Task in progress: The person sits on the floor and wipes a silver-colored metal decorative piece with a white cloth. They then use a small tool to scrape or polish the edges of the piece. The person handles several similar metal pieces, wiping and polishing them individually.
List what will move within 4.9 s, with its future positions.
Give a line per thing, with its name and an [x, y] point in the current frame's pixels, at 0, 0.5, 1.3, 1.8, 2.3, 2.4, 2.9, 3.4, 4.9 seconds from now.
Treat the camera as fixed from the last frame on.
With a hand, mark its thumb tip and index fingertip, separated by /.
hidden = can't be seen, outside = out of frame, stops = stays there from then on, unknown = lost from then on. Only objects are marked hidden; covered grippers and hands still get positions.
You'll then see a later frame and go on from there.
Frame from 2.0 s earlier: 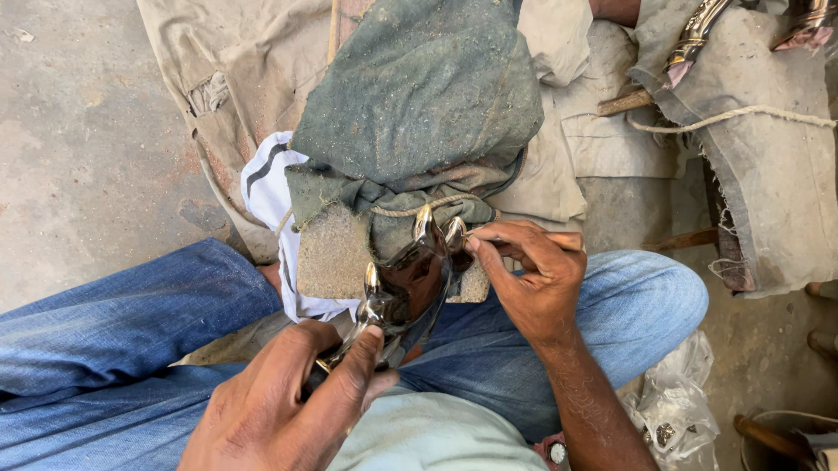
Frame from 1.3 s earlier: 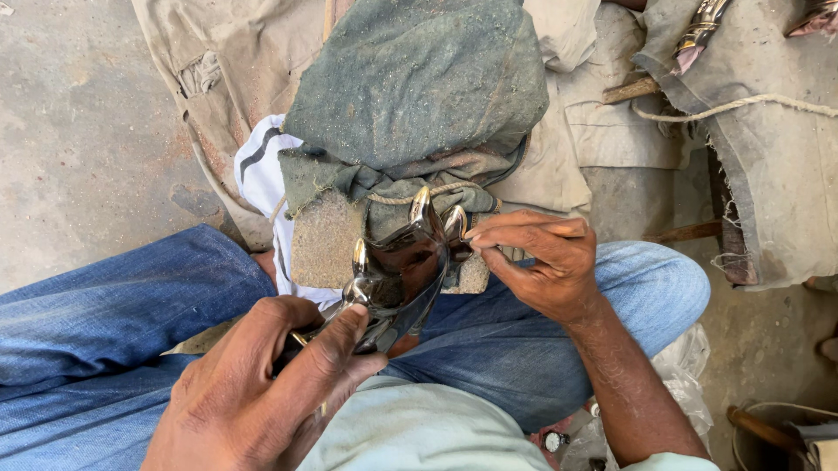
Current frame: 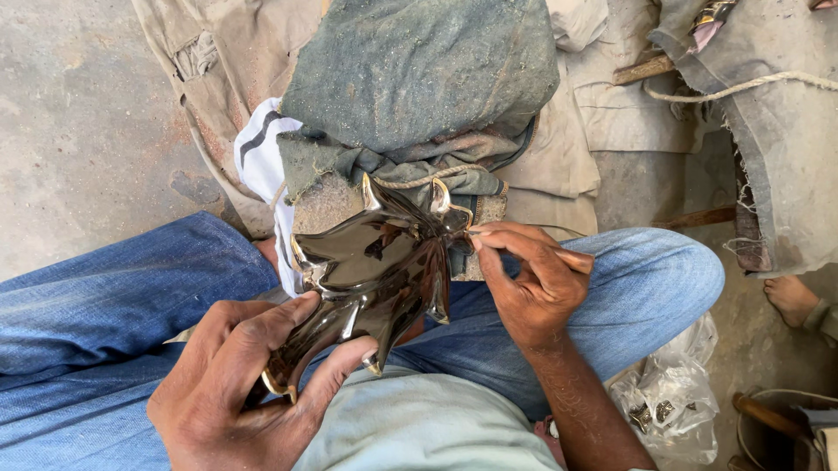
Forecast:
shiny leaf-shaped metal piece: [357, 279] [353, 276] [392, 285] [395, 284] [394, 283] [393, 282] [392, 275] [390, 276] [372, 289]
small thin scraping tool: [529, 245] [529, 247] [547, 223] [529, 217] [528, 213] [527, 214] [529, 215] [533, 217] [532, 238]
left hand: [365, 347]/[302, 301] [359, 341]/[295, 303] [382, 373]/[367, 316] [388, 381]/[386, 319] [387, 378]/[386, 319] [390, 379]/[384, 318] [388, 370]/[376, 313] [384, 369]/[368, 308] [377, 365]/[331, 316]
right hand: [479, 241]/[488, 233] [480, 254]/[484, 247] [506, 232]/[532, 199] [482, 214]/[493, 196] [479, 210]/[488, 194] [480, 211]/[487, 194] [481, 222]/[489, 209] [485, 230]/[494, 220] [484, 232]/[496, 229]

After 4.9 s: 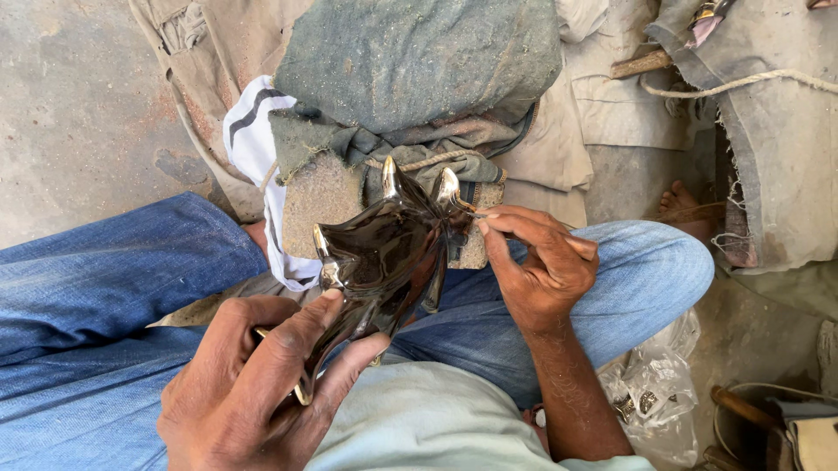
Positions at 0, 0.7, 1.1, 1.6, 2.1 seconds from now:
shiny leaf-shaped metal piece: [371, 272] [368, 267] [370, 253] [365, 248] [361, 245]
small thin scraping tool: [532, 229] [529, 237] [531, 234] [526, 240] [525, 255]
left hand: [373, 350]/[328, 298] [379, 344]/[324, 290] [371, 324]/[322, 260] [368, 316]/[316, 250] [369, 308]/[313, 245]
right hand: [483, 222]/[496, 219] [485, 224]/[498, 224] [483, 228]/[496, 227] [481, 238]/[489, 234] [480, 243]/[488, 240]

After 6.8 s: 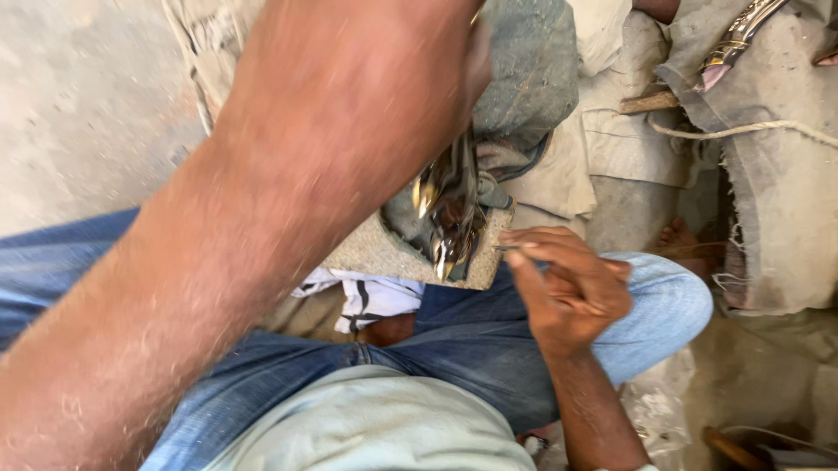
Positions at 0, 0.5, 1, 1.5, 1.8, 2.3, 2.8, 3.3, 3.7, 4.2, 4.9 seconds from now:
shiny leaf-shaped metal piece: [448, 183] [430, 247] [545, 159] [471, 154] [458, 158] [449, 162] [454, 161] [451, 168] [449, 165] [450, 170] [452, 177]
small thin scraping tool: [560, 259] [575, 265] [560, 274] [533, 274] [509, 270] [499, 266] [496, 267] [488, 272] [492, 269] [487, 279] [489, 277]
left hand: [452, 30]/[433, 35] [391, 324]/[398, 285] [571, 134]/outside [529, 31]/outside [511, 20]/outside [523, 32]/outside [517, 38]/outside [517, 48]/outside [515, 36]/outside [522, 37]/outside [518, 60]/outside
right hand: [514, 248]/[528, 241] [541, 263]/[560, 249] [556, 288]/[560, 270] [477, 276]/[501, 263] [460, 267]/[478, 256] [452, 262]/[469, 244] [446, 263]/[466, 257] [437, 269]/[456, 258] [437, 277]/[450, 265] [438, 271]/[452, 262] [437, 278]/[449, 264]

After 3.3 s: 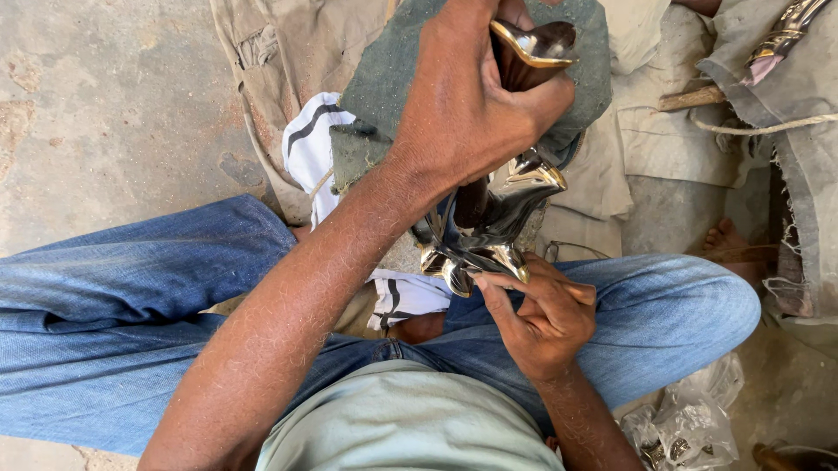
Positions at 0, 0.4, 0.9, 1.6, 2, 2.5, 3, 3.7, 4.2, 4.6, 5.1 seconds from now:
shiny leaf-shaped metal piece: [495, 188] [493, 186] [493, 189] [495, 195] [457, 203] [438, 251] [409, 279] [402, 282] [401, 277] [397, 269] [392, 264]
small thin scraping tool: [530, 283] [534, 280] [529, 289] [531, 287] [559, 307] [586, 269] [560, 240] [549, 230] [545, 243] stops
left hand: [555, 80]/[529, 21] [552, 70]/[523, 32] [559, 69]/[532, 29] [555, 88]/[532, 30] [505, 98]/[469, 6] [447, 278]/[431, 261] [426, 313]/[403, 326] [430, 314]/[403, 326] [428, 301]/[404, 316] [423, 297]/[393, 303] [419, 288]/[386, 293]
right hand: [481, 280]/[499, 270] [481, 288]/[494, 276] [481, 282]/[495, 274] [481, 288]/[493, 276] [532, 304]/[548, 299] [540, 260]/[554, 248] [518, 233]/[526, 219] [503, 227]/[511, 212] [501, 233]/[513, 222] [496, 243]/[506, 230] [496, 251]/[506, 242]

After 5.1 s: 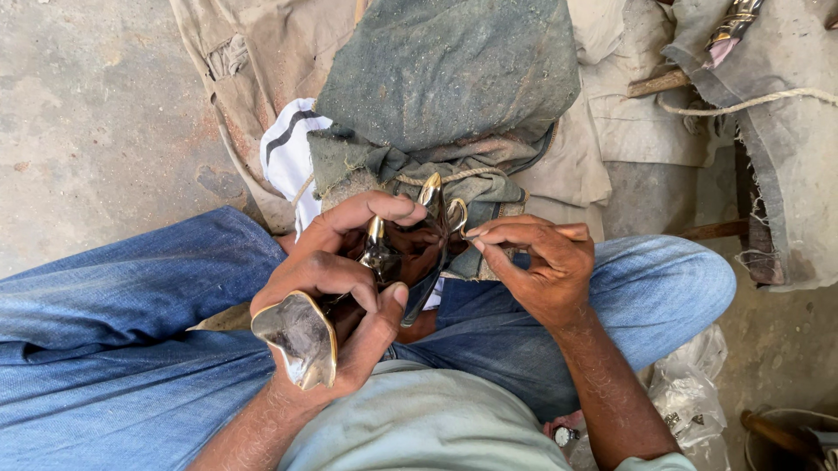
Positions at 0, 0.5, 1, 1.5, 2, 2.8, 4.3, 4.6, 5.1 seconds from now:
shiny leaf-shaped metal piece: [377, 264] [368, 260] [357, 262] [357, 260] [357, 255] [381, 279] stops
small thin scraping tool: [524, 234] [524, 249] [513, 255] [515, 256] [514, 264] [520, 225] stops
left hand: [405, 285]/[373, 293] [381, 274]/[340, 285] [368, 267]/[327, 278] [371, 265]/[327, 273] [353, 260]/[305, 264] [409, 296]/[381, 298] [405, 290]/[379, 291] [409, 290]/[379, 286] [407, 286]/[376, 281]
right hand: [478, 244]/[486, 235] [480, 243]/[490, 236] [475, 247]/[486, 238] [473, 251]/[485, 249] [471, 256]/[482, 257] [486, 221]/[496, 206] [474, 229]/[483, 219] [471, 234]/[483, 227] [472, 235]/[482, 227]

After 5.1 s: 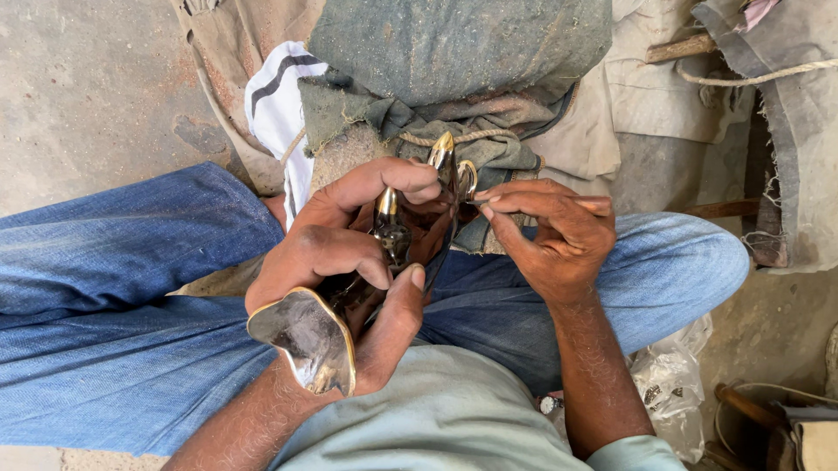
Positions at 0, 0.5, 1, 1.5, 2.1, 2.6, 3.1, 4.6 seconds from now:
shiny leaf-shaped metal piece: [390, 249] [387, 248] [384, 244] [371, 241] [371, 251] [366, 247] [363, 244] [444, 169]
small thin scraping tool: [537, 203] [538, 208] [541, 216] [535, 228] [534, 221] [531, 223] [530, 229] [547, 215]
left hand: [420, 265]/[387, 259] [415, 263]/[376, 255] [411, 259]/[369, 246] [375, 248]/[324, 253] [384, 258]/[324, 256] [381, 253]/[322, 263] [376, 249]/[313, 254] [474, 17]/[461, 38]
right hand: [484, 207]/[498, 200] [490, 211]/[499, 205] [492, 216]/[501, 211] [490, 213]/[504, 206] [490, 205]/[501, 195] [483, 211]/[499, 207] [480, 221]/[493, 218] [503, 228]/[539, 203]

